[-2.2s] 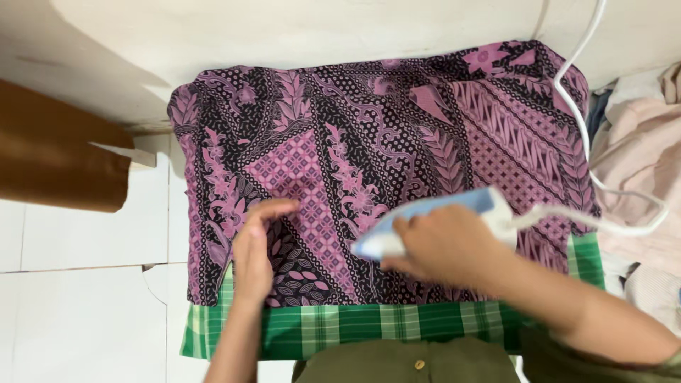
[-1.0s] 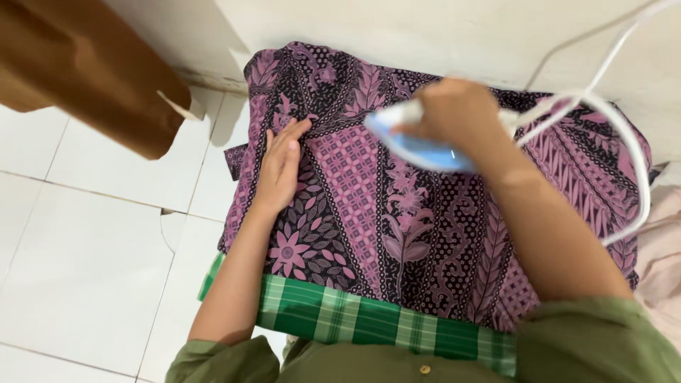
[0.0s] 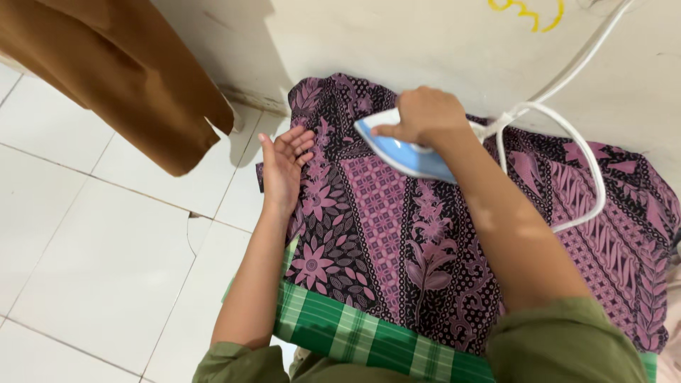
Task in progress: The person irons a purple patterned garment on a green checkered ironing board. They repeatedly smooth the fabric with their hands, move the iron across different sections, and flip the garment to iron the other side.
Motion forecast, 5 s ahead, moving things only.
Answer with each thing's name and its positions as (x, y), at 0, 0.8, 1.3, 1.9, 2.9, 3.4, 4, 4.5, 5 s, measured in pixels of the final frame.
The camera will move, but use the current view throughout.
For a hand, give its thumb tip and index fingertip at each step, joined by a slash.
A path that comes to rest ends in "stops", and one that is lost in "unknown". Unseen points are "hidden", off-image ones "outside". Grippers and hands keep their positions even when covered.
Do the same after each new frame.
blue and white iron: (420, 146) (555, 307) (453, 303) (422, 293) (577, 338) (498, 168) (455, 161) (428, 159) (397, 156)
purple patterned garment: (458, 218) (447, 212) (447, 214) (452, 216) (441, 212) (443, 214) (442, 221) stops
left hand: (259, 136)/(304, 129) (319, 156)/(330, 148) (334, 166)/(337, 154) (309, 154)/(323, 149) (337, 174)/(340, 160) (337, 177)/(336, 157) (337, 176)/(320, 139) (330, 178)/(330, 149) (315, 179)/(319, 153)
right hand: (373, 135)/(410, 124) (529, 276)/(568, 282) (401, 329)/(426, 305) (366, 315)/(393, 297) (519, 343)/(549, 323) (452, 148)/(490, 137) (414, 142)/(452, 138) (389, 134)/(428, 128) (360, 129)/(389, 123)

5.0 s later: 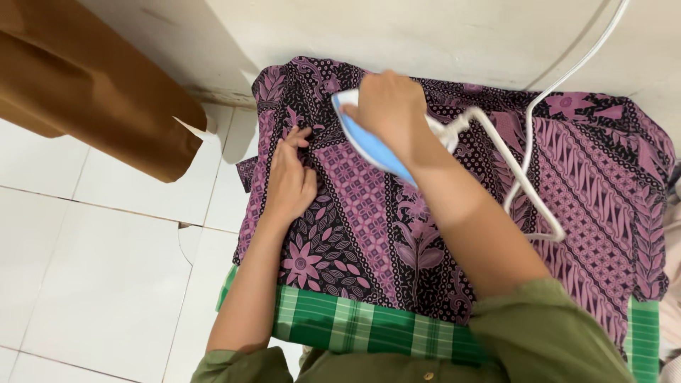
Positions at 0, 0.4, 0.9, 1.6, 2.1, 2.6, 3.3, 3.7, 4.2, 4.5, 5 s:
blue and white iron: (385, 136) (378, 145) (365, 162) (476, 266) (526, 200) (585, 238) (610, 311) (678, 206) outside outside outside
purple patterned garment: (442, 202) (436, 202) (432, 207) (435, 200) (438, 202) (435, 203) (444, 203) (445, 204) (438, 199) (438, 197) (489, 204)
left hand: (303, 170)/(303, 142) (296, 165)/(291, 139) (300, 152)/(281, 123) (329, 179)/(325, 151) (328, 176)/(326, 152) (334, 181)/(331, 155) (335, 182)/(333, 155) (332, 177)/(331, 154) (334, 177)/(333, 152) (338, 176)/(335, 149) (538, 299)/(542, 235)
right hand: (343, 111)/(373, 102) (336, 123)/(365, 114) (324, 138)/(355, 130) (427, 263)/(460, 245) (484, 166)/(516, 173) (549, 206)/(593, 213) (551, 298)/(594, 303) (628, 162)/(676, 174) (577, 350)/(615, 338) outside outside

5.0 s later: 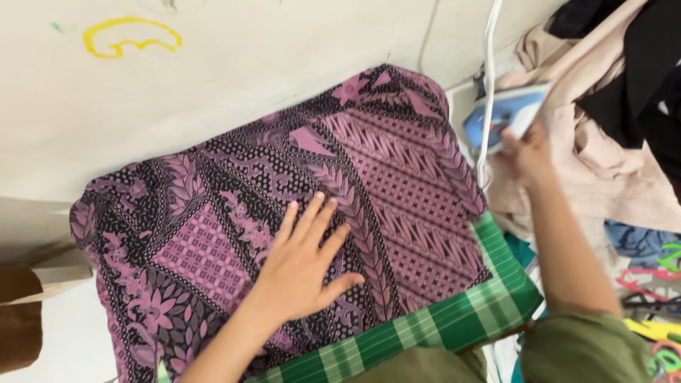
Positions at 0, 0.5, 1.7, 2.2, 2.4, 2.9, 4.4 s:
blue and white iron: (507, 117) (468, 116) (429, 140) (429, 140) (429, 140) (429, 140) hidden
purple patterned garment: (287, 229) (287, 229) (270, 229) (275, 226) (270, 202) (196, 122) (311, 230)
left hand: (362, 279)/(343, 224) (278, 267)/(246, 229) (148, 379)/(156, 352) (109, 321)/(134, 302) (93, 271)/(103, 251) outside (171, 366)/(165, 364)
right hand: (503, 129)/(508, 116) (462, 133)/(468, 119) (454, 222)/(462, 203) (481, 206)/(450, 203) (458, 128)/(423, 127) outside (427, 114)/(413, 97)

